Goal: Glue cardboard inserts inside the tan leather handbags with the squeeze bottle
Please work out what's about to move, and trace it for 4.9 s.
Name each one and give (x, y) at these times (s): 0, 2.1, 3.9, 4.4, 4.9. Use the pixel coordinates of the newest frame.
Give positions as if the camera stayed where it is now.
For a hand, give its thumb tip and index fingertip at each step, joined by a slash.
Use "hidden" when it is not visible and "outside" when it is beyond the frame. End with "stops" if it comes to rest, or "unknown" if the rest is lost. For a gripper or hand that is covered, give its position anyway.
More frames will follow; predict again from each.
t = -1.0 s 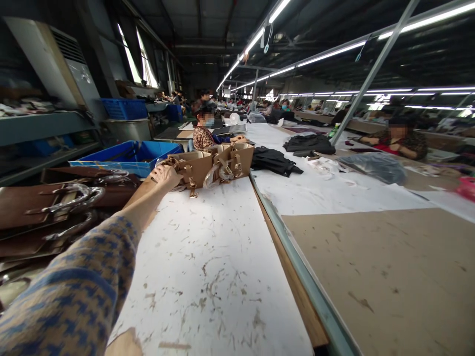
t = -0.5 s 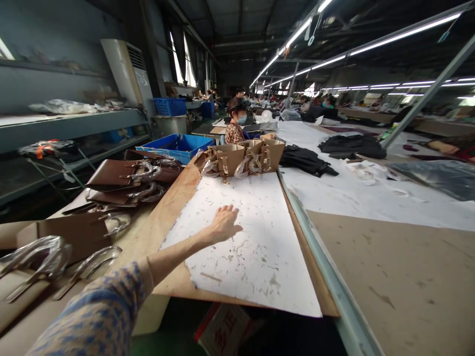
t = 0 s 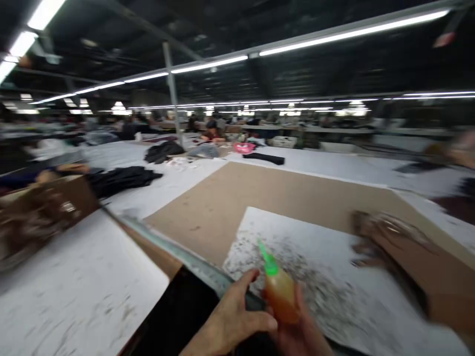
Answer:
tan leather handbag with wrapped handles: (419, 269) outside hidden hidden (261, 256)
left hand: (276, 331)/(263, 277) (403, 242)/(394, 240) unknown

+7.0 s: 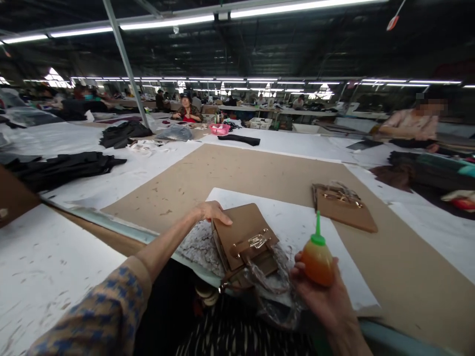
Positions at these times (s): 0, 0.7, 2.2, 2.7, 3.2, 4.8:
glue squeeze bottle with green nozzle: (318, 261) (382, 220) (269, 217) (319, 179) (302, 176) (303, 188)
tan leather handbag with wrapped handles: (245, 240) (279, 229) (245, 225) (287, 217) (288, 220) (273, 228)
left hand: (230, 224)/(224, 220) (243, 206)/(251, 201) (228, 207)/(246, 216) (280, 196)/(277, 208) (252, 215)/(253, 212) (313, 289)/(294, 243)
right hand: (329, 256)/(308, 249) (383, 216)/(353, 207) (283, 206)/(262, 209) (342, 168)/(304, 171) (323, 165)/(294, 171) (320, 181)/(290, 182)

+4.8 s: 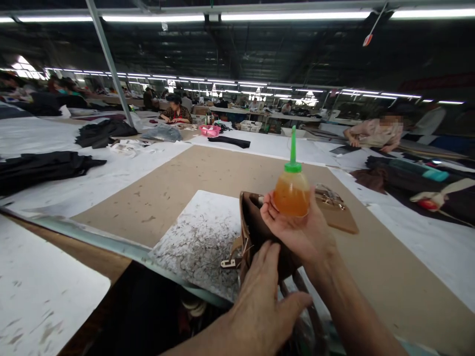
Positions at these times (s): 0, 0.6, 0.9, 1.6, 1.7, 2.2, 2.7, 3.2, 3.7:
glue squeeze bottle with green nozzle: (292, 194) (307, 184) (308, 175) (290, 175) (292, 179) (298, 183) (291, 182) (290, 187) (293, 191)
tan leather handbag with wrapped handles: (261, 235) (259, 218) (253, 223) (245, 221) (248, 222) (251, 224) (239, 224) stops
left hand: (302, 301)/(282, 251) (291, 241)/(284, 239) (244, 234)/(238, 235) (251, 219)/(248, 221) (258, 214)/(253, 218) (224, 207)/(224, 210) (188, 212)/(198, 202) (240, 222)/(244, 226) (241, 204)/(225, 199)
right hand: (308, 187)/(280, 187) (323, 178)/(303, 178) (327, 168)/(298, 170) (307, 169)/(284, 169) (308, 173)/(286, 173) (315, 177)/(291, 178) (307, 174)/(289, 175) (308, 178)/(287, 179) (311, 180)/(287, 183)

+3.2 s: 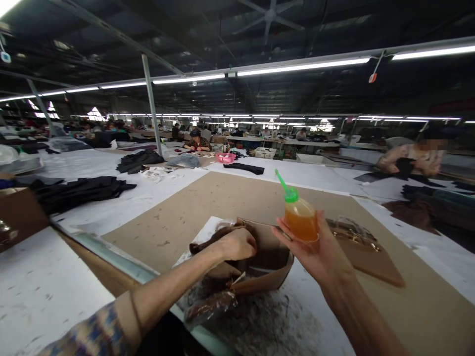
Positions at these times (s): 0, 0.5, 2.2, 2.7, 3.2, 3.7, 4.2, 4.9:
glue squeeze bottle with green nozzle: (301, 220) (303, 224) (315, 254) (299, 242) (300, 246) (300, 251) (297, 271) (292, 299)
tan leather handbag with wrapped handles: (251, 261) (251, 258) (210, 264) (211, 269) (211, 270) (213, 271) (213, 271) (215, 268)
left hand: (250, 255)/(255, 260) (252, 235)/(237, 228) (229, 231)/(232, 230) (230, 233)/(234, 231) (232, 234)/(234, 233) (233, 235)/(236, 233) stops
right hand: (318, 211)/(297, 212) (321, 214)/(297, 215) (316, 267)/(322, 235) (303, 257)/(308, 226) unknown

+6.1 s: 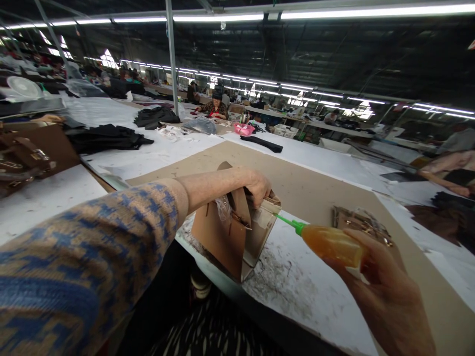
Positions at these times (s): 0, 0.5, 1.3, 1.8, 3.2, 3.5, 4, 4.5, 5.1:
glue squeeze bottle with green nozzle: (332, 247) (347, 268) (297, 288) (302, 253) (281, 244) (280, 248) (276, 255) (272, 271) (271, 279)
tan leather handbag with wrapped handles: (233, 229) (233, 229) (234, 228) (230, 187) (213, 222) (212, 225) stops
left hand: (255, 207)/(261, 208) (256, 210)/(264, 212) (254, 214)/(261, 213) (243, 189)/(245, 183) (225, 220)/(234, 214) (223, 225)/(233, 218) stops
right hand: (334, 257)/(343, 233) (346, 280)/(355, 254) (302, 295)/(305, 274) (307, 256)/(309, 245) (284, 242)/(283, 238) (284, 245)/(282, 241) (281, 251)/(277, 247) (277, 269)/(270, 260) (276, 277)/(273, 267)

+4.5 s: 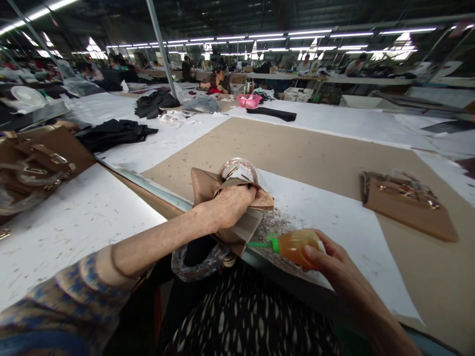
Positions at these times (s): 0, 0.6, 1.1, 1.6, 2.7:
glue squeeze bottle with green nozzle: (299, 247) (300, 255) (298, 250) (300, 261) (302, 273)
right hand: (305, 245)/(295, 236) (306, 253)/(300, 243) (310, 260)/(307, 241) (313, 271)/(306, 255) (310, 265)/(301, 257)

